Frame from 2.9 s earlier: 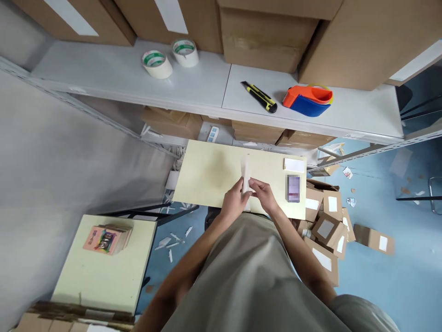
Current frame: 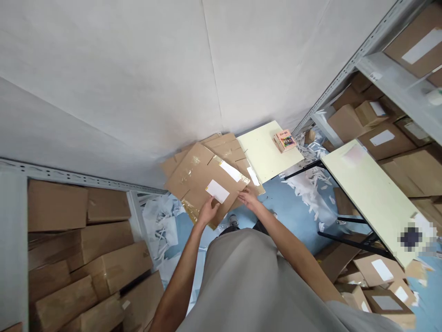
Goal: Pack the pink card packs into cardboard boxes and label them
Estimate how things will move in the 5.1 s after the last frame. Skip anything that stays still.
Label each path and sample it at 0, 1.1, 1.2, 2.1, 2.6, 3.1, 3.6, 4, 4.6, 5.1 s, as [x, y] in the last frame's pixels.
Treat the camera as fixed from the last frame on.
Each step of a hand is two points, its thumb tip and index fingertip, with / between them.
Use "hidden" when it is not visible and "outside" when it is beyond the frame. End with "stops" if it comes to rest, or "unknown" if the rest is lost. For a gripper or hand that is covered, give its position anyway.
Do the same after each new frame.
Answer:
brown cardboard box: [207, 183] [317, 186] [324, 190] [390, 186] [382, 188] [381, 185] [375, 186] [390, 184] [388, 184] [384, 185]
left hand: [221, 202]/[217, 195] [350, 152]/[338, 146] [358, 155]/[346, 149] [407, 151]/[406, 148] [407, 157]/[401, 156] [424, 161]/[407, 160] [420, 165]/[400, 160] [425, 161]/[411, 159] [418, 161]/[428, 145] [416, 161]/[412, 161]
right hand: [235, 190]/[240, 189] [407, 211]/[397, 210] [417, 216]/[407, 214] outside outside outside outside/[436, 197] outside outside outside

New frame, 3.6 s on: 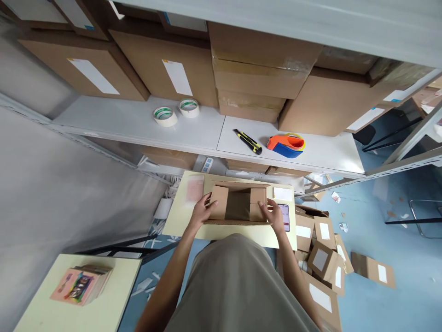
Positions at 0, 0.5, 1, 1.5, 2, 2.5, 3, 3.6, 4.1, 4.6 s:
orange and blue tape dispenser: [286, 145] [286, 145] [286, 145] [286, 145] [286, 145] [283, 145] [259, 185] [225, 209] [219, 217] [203, 220]
left hand: [220, 201]/[215, 193] [207, 216]/[210, 200] [215, 201]/[207, 176] [213, 201]/[216, 196] [217, 200]/[216, 194] [262, 167]/[266, 158] [250, 202]/[248, 200] [191, 203]/[208, 203] [187, 213]/[198, 215] [168, 229]/[178, 221]
right hand: [260, 203]/[263, 200] [268, 217]/[265, 203] [263, 203]/[272, 187] [262, 204]/[262, 199] [264, 199]/[261, 199] [282, 153]/[287, 143] [254, 194]/[261, 188] [219, 220]/[228, 210] [216, 229]/[222, 214] [217, 232]/[213, 222]

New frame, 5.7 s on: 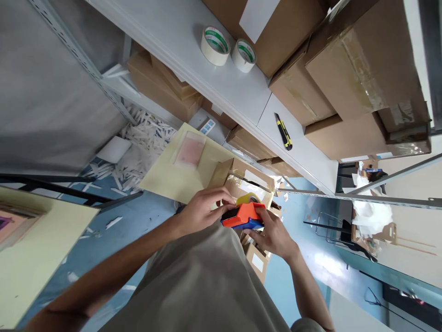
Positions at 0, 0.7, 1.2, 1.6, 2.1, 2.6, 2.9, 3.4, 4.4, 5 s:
orange and blue tape dispenser: [244, 215] [258, 191] [247, 176] [246, 175] [252, 181] [250, 183] [250, 183] [247, 181] [286, 207] [294, 207]
left hand: [234, 204]/[235, 209] [221, 170]/[217, 174] [223, 169]/[223, 173] [229, 180]/[230, 162] [234, 183]/[236, 173] [233, 183]/[236, 172] [233, 174]/[228, 175] [233, 173]/[231, 172] [234, 180]/[230, 180] [234, 181]/[231, 181]
right hand: [245, 229]/[250, 213] [255, 193]/[266, 198] [239, 173]/[257, 182] [240, 173]/[256, 182] [246, 179]/[261, 186] [245, 182]/[257, 187] [244, 181]/[256, 186] [245, 184]/[252, 181] [289, 209]/[294, 214] [297, 209]/[301, 213]

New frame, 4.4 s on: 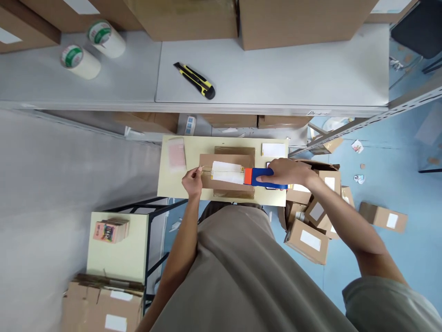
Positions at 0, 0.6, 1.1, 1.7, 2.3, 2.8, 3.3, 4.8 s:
brown cardboard box: [227, 172] [227, 172] [227, 172] [227, 172] [227, 172] [223, 171] [222, 171] [210, 157]
orange and blue tape dispenser: [262, 177] [287, 171] [271, 174] [259, 171] [245, 67] [245, 75] stops
left hand: [199, 167]/[200, 167] [201, 167]/[202, 168] [200, 168]/[201, 168] [186, 158]/[185, 155] [231, 121]/[237, 90] [190, 172]/[191, 171] [193, 167]/[197, 174] [180, 172]/[179, 163]
right hand: [256, 180]/[275, 184] [279, 174]/[300, 176] [268, 177]/[278, 174] [258, 173]/[267, 175] [244, 85]/[251, 65] [234, 172]/[246, 168] [234, 168]/[239, 175] [236, 175]/[239, 171]

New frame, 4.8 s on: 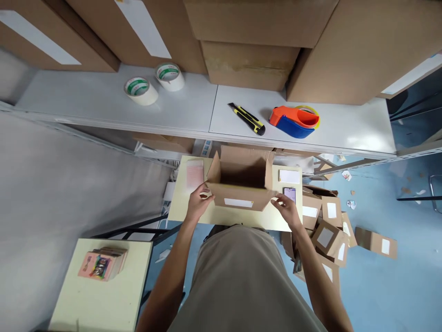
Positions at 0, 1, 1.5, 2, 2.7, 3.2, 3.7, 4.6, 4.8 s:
pink card pack in translucent sleeve: [195, 174] [195, 174] [194, 175] [184, 175] [221, 177] [251, 182] [252, 186] hidden hidden
brown cardboard box: [240, 181] [253, 187] [253, 187] [253, 187] [253, 187] [247, 182] [250, 179] [231, 184] [230, 181]
left hand: [214, 195]/[210, 185] [195, 197]/[192, 188] [187, 189]/[188, 182] unknown
right hand: [272, 200]/[270, 196] [237, 220]/[240, 223] [193, 185]/[199, 180] [189, 181]/[189, 181] [223, 189]/[229, 188] [268, 192]/[273, 180] [276, 190]/[278, 180] [244, 207]/[248, 193] [250, 192]/[252, 190]

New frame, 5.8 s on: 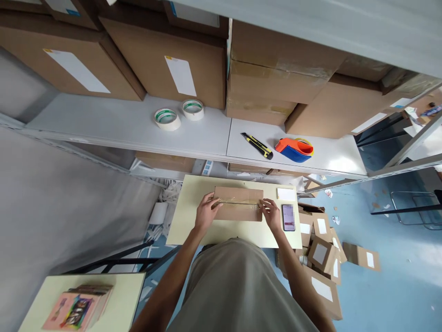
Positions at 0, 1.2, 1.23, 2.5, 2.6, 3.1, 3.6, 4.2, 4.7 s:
orange and blue tape dispenser: [294, 148] [294, 148] [294, 148] [279, 184] [269, 192] [234, 208] [218, 218] [219, 216] [211, 204]
left hand: [221, 202]/[221, 200] [220, 200]/[219, 200] [220, 200]/[219, 200] [272, 201]/[268, 194] [264, 206]/[261, 202] [207, 204]/[220, 204] [201, 205]/[209, 208] [195, 205]/[203, 208] [209, 198]/[211, 202]
right hand: [261, 204]/[259, 201] [262, 203]/[258, 201] [262, 204]/[259, 201] [277, 193]/[276, 188] [268, 202]/[267, 195] [231, 218]/[237, 209] [219, 227]/[227, 221] [213, 220]/[228, 219] [202, 207]/[223, 209]

